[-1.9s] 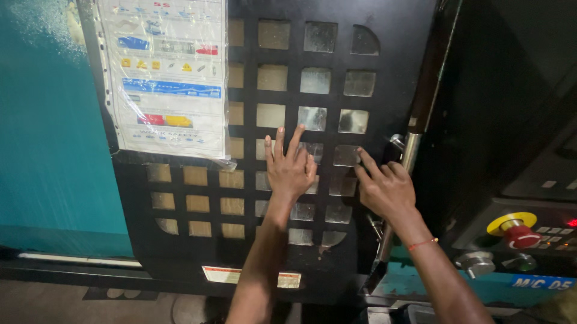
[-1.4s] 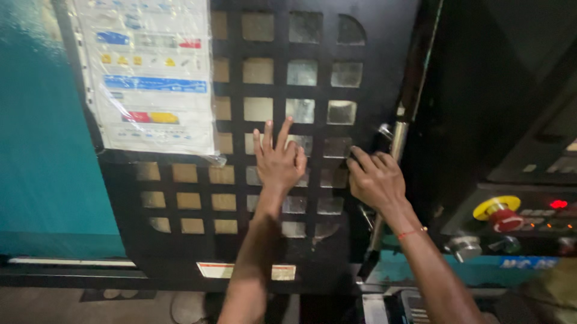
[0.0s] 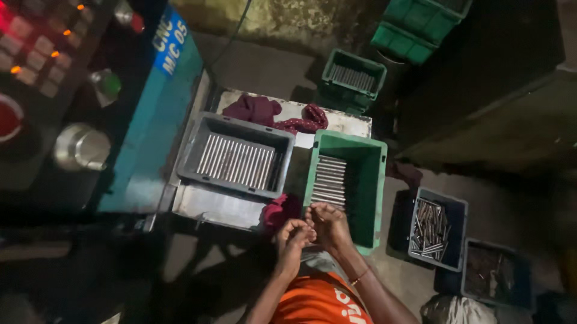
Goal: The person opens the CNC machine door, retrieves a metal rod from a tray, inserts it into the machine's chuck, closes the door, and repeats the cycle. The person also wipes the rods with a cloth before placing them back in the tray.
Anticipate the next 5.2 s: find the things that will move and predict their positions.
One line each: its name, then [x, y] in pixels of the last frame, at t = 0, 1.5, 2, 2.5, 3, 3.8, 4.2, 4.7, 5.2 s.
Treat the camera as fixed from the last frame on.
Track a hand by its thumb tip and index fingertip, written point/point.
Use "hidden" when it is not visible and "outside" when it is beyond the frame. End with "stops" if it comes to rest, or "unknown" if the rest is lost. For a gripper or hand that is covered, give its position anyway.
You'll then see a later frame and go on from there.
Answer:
dull unmachined metal rod: hidden [328, 200] [287, 216] [252, 225] [260, 237] [94, 291] [56, 297] outside outside
left hand: [306, 226]/[306, 226] [320, 225]/[312, 214] [289, 237]/[280, 229] [95, 201]/[26, 203] [178, 181]/[169, 180] outside outside outside outside
right hand: [319, 210]/[315, 207] [338, 187]/[337, 176] [291, 198]/[286, 198] [251, 202]/[246, 198] [258, 219]/[255, 216] [75, 273]/[67, 263] [36, 283]/[34, 278] outside outside

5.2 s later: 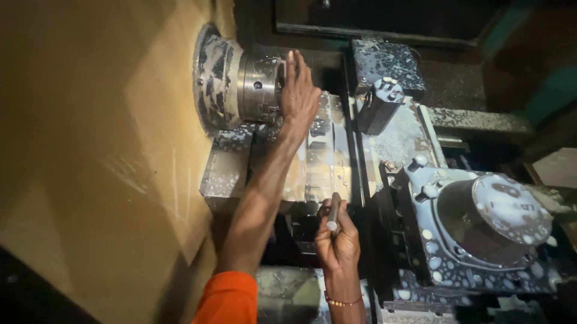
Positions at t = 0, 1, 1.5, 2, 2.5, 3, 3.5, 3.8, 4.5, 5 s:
dull unmachined metal rod: [334, 212] [328, 212] [324, 87] [311, 84] [312, 91] [295, 89] [295, 87] [292, 85] [282, 95] [282, 95]
shiny machined metal rod: [308, 90] [317, 79] [238, 196] [215, 265] [225, 260] [231, 263] [227, 261] [226, 256] [248, 319] outside
left hand: [296, 98]/[295, 101] [322, 87]/[322, 84] [242, 199]/[250, 190] [222, 259]/[220, 247] [231, 261]/[232, 248] [242, 266]/[241, 257] [241, 258]/[245, 250] [242, 254]/[245, 246] [267, 310]/[266, 290] outside
right hand: [344, 206]/[338, 199] [339, 210]/[365, 200] [335, 81]/[361, 80] [313, 80]/[330, 77] [327, 87]/[343, 92] [287, 95]/[311, 87] [287, 94]/[316, 82] [302, 77]/[314, 76] [291, 285]/[261, 254] outside

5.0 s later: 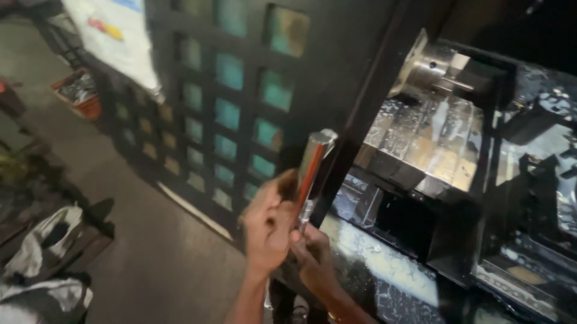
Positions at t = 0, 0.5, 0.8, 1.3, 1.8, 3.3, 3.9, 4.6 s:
black sliding machine door with window grid: [212, 99] [238, 124] [347, 168] [505, 186] [494, 245] stops
shiny machined metal rod: [306, 217] [369, 233] outside outside outside outside outside outside
left hand: [297, 203]/[298, 176] [362, 232]/[367, 197] [517, 323]/[517, 275] outside outside outside outside outside
right hand: [297, 236]/[289, 230] [352, 252]/[344, 258] outside/[454, 321] outside outside outside outside outside

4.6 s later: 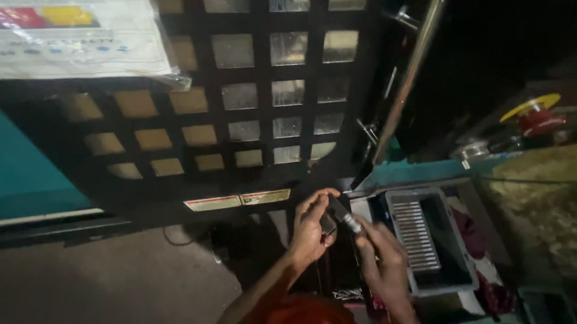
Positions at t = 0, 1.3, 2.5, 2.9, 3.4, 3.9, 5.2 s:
shiny machined metal rod: [355, 227] [344, 248] [355, 254] [391, 274] [456, 323] [383, 251] [434, 306]
flat slotted metal gauge: [333, 216] [341, 242] [354, 248] [335, 227] [339, 249] [356, 261] hidden
left hand: [323, 194]/[338, 195] [330, 218]/[344, 221] [342, 222]/[357, 229] [320, 209]/[335, 208] [326, 225]/[339, 226] [345, 239]/[355, 230] [426, 318]/[429, 305]
right hand: [362, 237]/[359, 218] [356, 254]/[348, 258] [365, 261]/[361, 263] [395, 271]/[376, 274] [440, 300]/[420, 284] [377, 253]/[364, 243] [450, 313]/[408, 279]

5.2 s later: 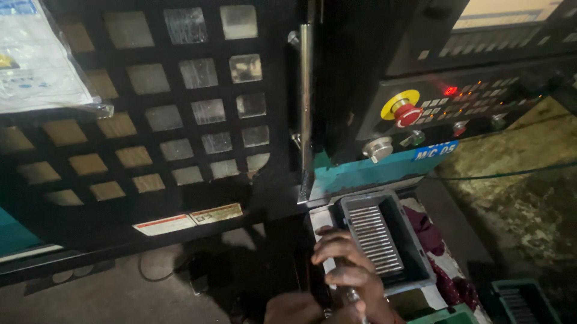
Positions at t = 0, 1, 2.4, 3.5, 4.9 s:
shiny machined metal rod: [352, 296] [357, 210] [385, 237] hidden hidden
flat slotted metal gauge: hidden [346, 218] [324, 269] [336, 243] hidden
crimson cloth: [348, 307] [348, 307] [348, 307] [348, 307] [368, 316]
left hand: [348, 310]/[351, 296] [344, 208]/[353, 198] [315, 251]/[322, 253] [330, 228]/[331, 220] [316, 268]/[320, 264]
right hand: [365, 300]/[331, 274] [332, 203]/[332, 191] [376, 230]/[377, 225] [338, 246]/[333, 237] outside/[346, 306]

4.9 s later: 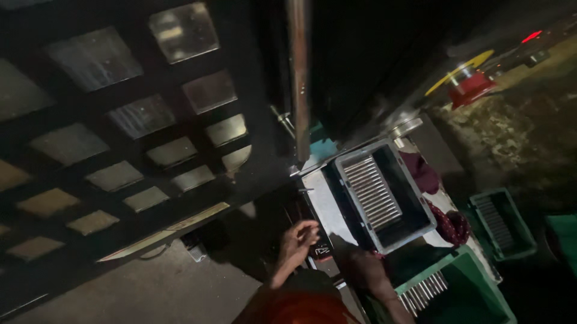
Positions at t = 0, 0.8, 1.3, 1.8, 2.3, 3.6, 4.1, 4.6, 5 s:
crimson cloth: [371, 263] [296, 224] [344, 215] [352, 199] [335, 224] [356, 241] [348, 275] stops
left hand: [315, 230]/[318, 224] [306, 190]/[313, 166] [306, 243]/[314, 236] [331, 251]/[316, 207] [333, 214]/[335, 197] [329, 214]/[324, 204] [346, 294]/[354, 270] [313, 273]/[328, 255] [189, 120]/[169, 94]
right hand: [351, 270]/[347, 253] [309, 269]/[322, 225] [383, 211]/[384, 186] [357, 212]/[373, 202] [314, 224]/[337, 202] [358, 242]/[363, 222] unknown

